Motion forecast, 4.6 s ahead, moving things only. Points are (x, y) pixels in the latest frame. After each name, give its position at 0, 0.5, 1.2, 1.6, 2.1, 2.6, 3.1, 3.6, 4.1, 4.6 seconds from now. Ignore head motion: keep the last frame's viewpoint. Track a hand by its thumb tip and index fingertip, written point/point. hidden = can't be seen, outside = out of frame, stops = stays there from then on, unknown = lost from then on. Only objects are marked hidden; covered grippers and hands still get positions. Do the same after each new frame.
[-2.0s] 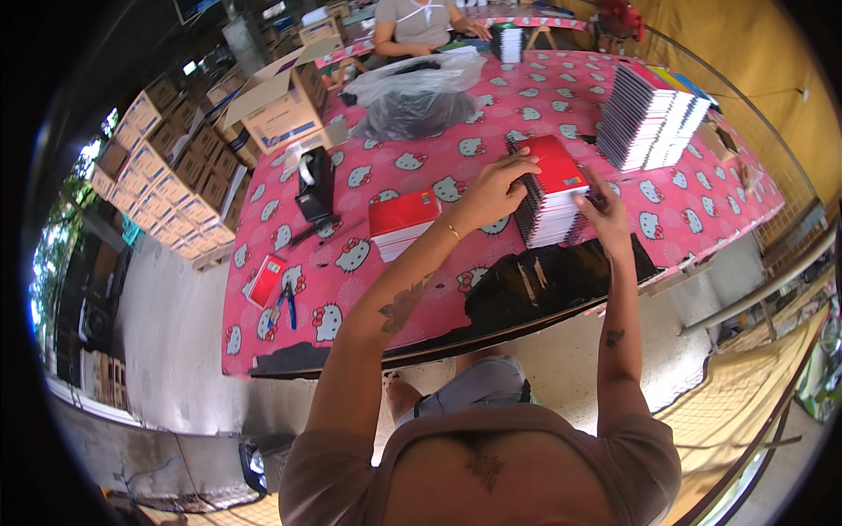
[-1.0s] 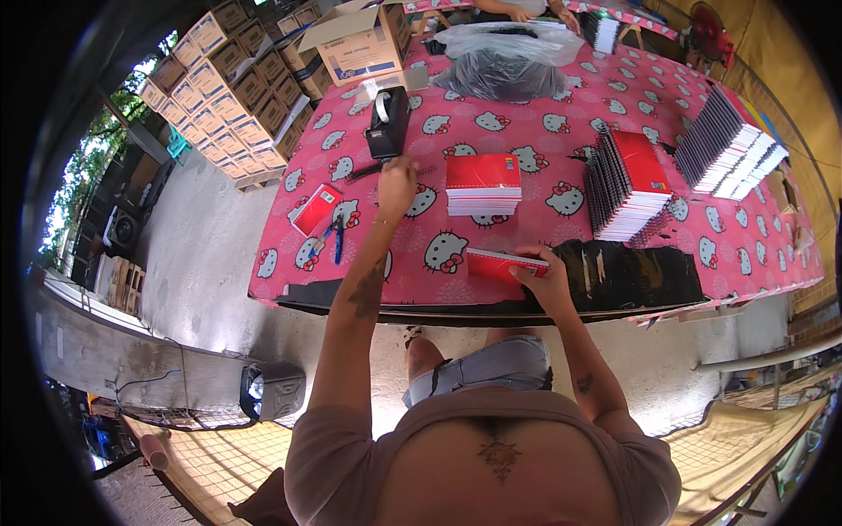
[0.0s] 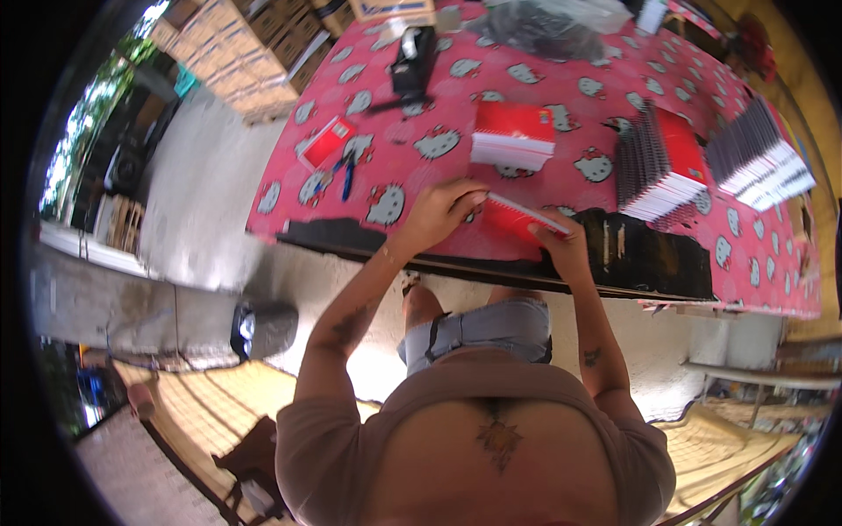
black spiral coil: (480, 196) (496, 197) (489, 199) (490, 202) (491, 202) (515, 185) (523, 193) (523, 211) (523, 213) (527, 199)
left hand: (482, 203)/(485, 189) (502, 205)/(499, 195) (490, 207)/(494, 193) (487, 195)/(498, 200) (491, 209)/(496, 193) (519, 235)/(506, 181) (523, 250)/(515, 194) (530, 251)/(519, 194) (516, 221)/(521, 204) (528, 258)/(523, 204)

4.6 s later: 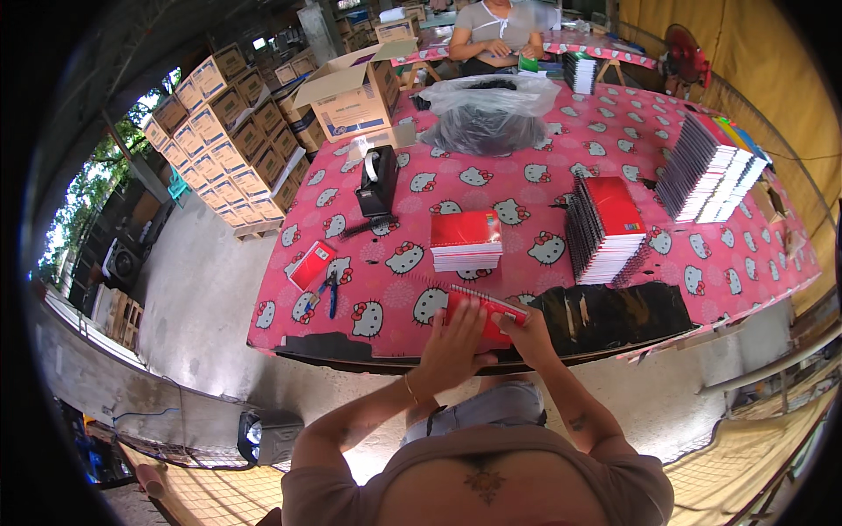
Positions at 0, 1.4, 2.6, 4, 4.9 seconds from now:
red spiral notebook: (485, 317) (470, 319) (500, 298) (491, 269) (618, 202)
red spiral notebook: (466, 229) (466, 229) (466, 229) (466, 229) (493, 310)
black spiral coil: (482, 296) (470, 303) (510, 283) hidden (598, 205)
left hand: (493, 347)/(479, 301) (506, 358)/(493, 309) (501, 304)/(500, 288) (478, 274)/(481, 261) (403, 245)/(397, 236)
right hand: (491, 321)/(487, 307) (488, 323)/(484, 303) (517, 304)/(526, 277) (522, 288)/(534, 252) (501, 316)/(499, 302)

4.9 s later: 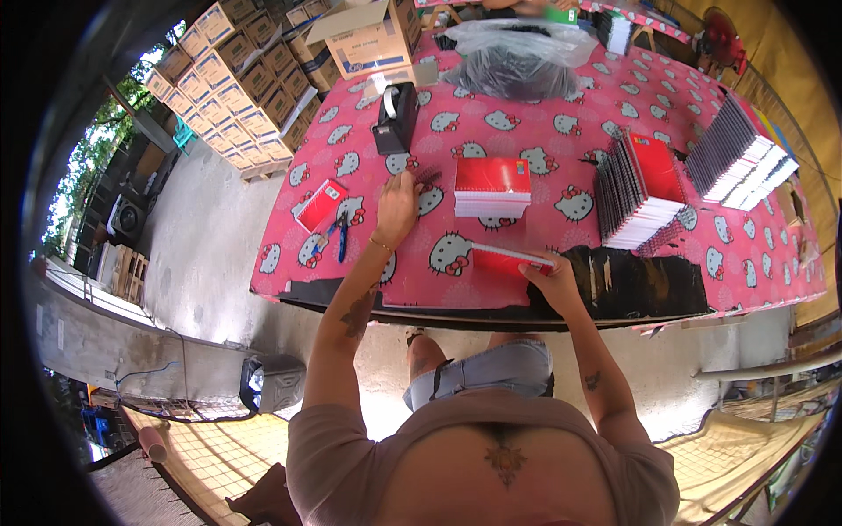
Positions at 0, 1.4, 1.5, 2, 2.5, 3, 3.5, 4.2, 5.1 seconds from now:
red spiral notebook: (512, 262) (510, 259) (510, 260) (507, 269) (511, 269) (513, 269) (514, 263) (514, 271) (513, 280)
black spiral coil: (424, 183) (450, 243) (455, 241) (475, 243) (494, 245) (507, 250) (513, 245) (517, 256) (520, 263)
left hand: (418, 186)/(412, 176) (458, 249)/(453, 253) (462, 246)/(457, 248) (489, 266)/(474, 221) (503, 271)/(480, 217) (519, 273)/(492, 217) (523, 296)/(507, 241) (535, 297)/(520, 240) (522, 270)/(524, 257)

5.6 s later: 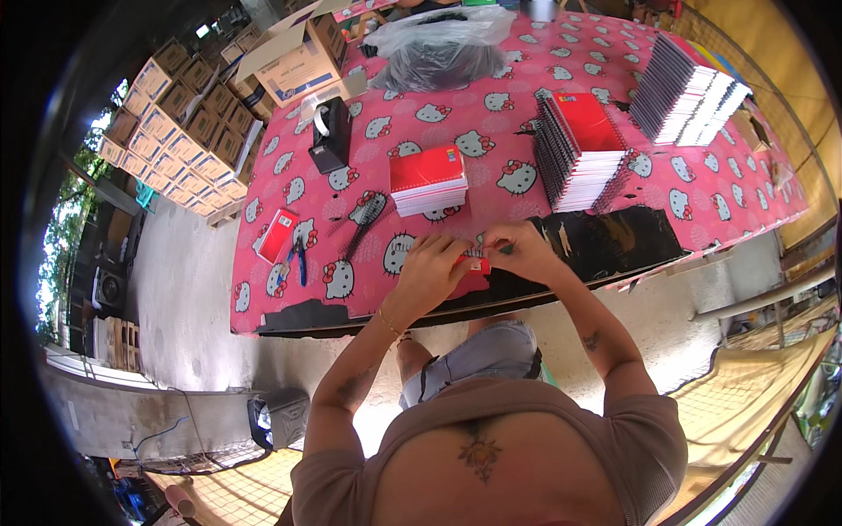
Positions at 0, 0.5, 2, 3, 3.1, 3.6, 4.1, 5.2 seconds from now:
red spiral notebook: (464, 267) (587, 90) (587, 121) stops
bunch of black spiral coils: hidden hidden (371, 45) (371, 49) (367, 50) (347, 53) (342, 25) (372, 250)
black spiral coil: (470, 250) (556, 91) (568, 124) stops
left hand: (469, 263)/(466, 248) (543, 116)/(567, 101) (379, 67)/(369, 57) (374, 58)/(360, 56) (367, 59)/(354, 56) (355, 61)/(346, 59) (353, 38)/(334, 28) (386, 289)/(341, 270)
right hand: (485, 253)/(487, 245) (532, 238)/(535, 219) (473, 304)/(487, 270) (484, 333)/(499, 306) (482, 330)/(497, 301) (476, 316)/(491, 284) (467, 290)/(480, 257) (394, 265)/(374, 242)

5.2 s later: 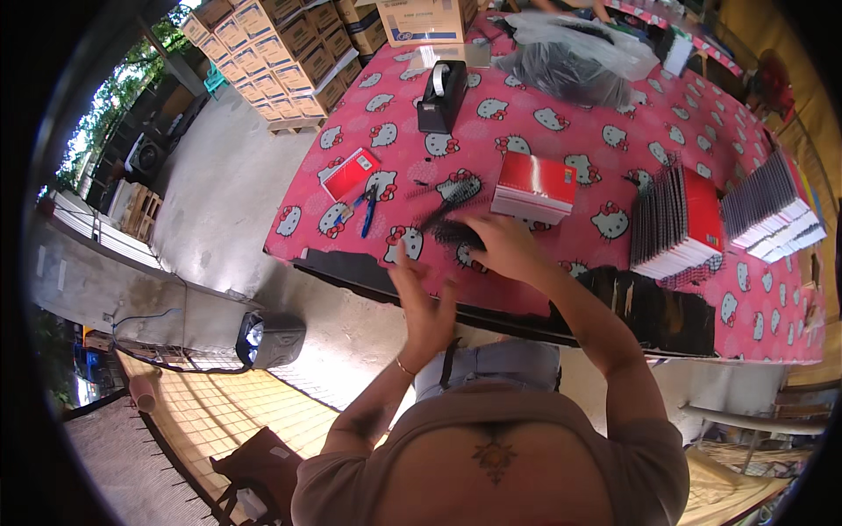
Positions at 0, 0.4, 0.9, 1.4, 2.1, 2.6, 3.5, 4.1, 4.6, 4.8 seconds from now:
red spiral notebook: (537, 178) (537, 178) (537, 178) (537, 178) (532, 270) (536, 277) (523, 273) stops
bunch of black spiral coils: (457, 235) (481, 246) (455, 218) (453, 195) (448, 206) stops
black spiral coil: hidden hidden hidden hidden hidden hidden (471, 256) (480, 253) (490, 252) (498, 252)
left hand: (457, 280)/(421, 244) (473, 283)/(457, 242) (460, 238)/(451, 209) (454, 207)/(451, 185) (511, 270)/(522, 245) (502, 267)/(511, 247) (471, 265)/(473, 253) (482, 262)/(485, 244) (503, 285)/(487, 241) (493, 264)/(493, 241)
right hand: (470, 257)/(460, 226) (507, 290)/(511, 255) (522, 304)/(528, 282) (547, 233)/(550, 212) (557, 271)/(556, 254) (533, 282)/(532, 268) stops

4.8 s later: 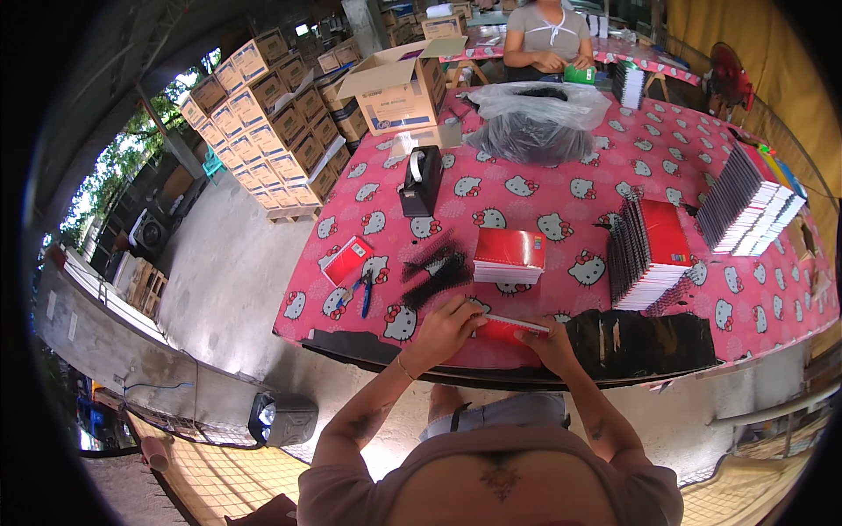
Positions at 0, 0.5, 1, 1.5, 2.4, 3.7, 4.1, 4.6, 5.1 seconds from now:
red spiral notebook: (509, 330) (508, 332) (514, 331) (527, 324) (524, 339) (531, 337) (543, 312) (661, 230) (663, 229)
black spiral coil: (484, 316) (480, 316) (504, 312) (521, 309) (512, 324) (536, 327) (535, 302) (644, 229) (642, 229)
left hand: (481, 327)/(478, 307) (483, 334)/(479, 301) (508, 360)/(490, 314) (525, 360)/(512, 311) (541, 360)/(530, 309) (536, 334)/(531, 321) (544, 320)/(544, 307) (528, 278)/(531, 259) (511, 271)/(519, 257)
right hand: (517, 334)/(517, 324) (517, 335)/(515, 326) (517, 334)/(516, 326) (528, 332)/(525, 320) (526, 339)/(521, 320) (555, 336)/(556, 331) (561, 322)/(573, 300) (675, 235)/(691, 216) (635, 257)/(655, 218)

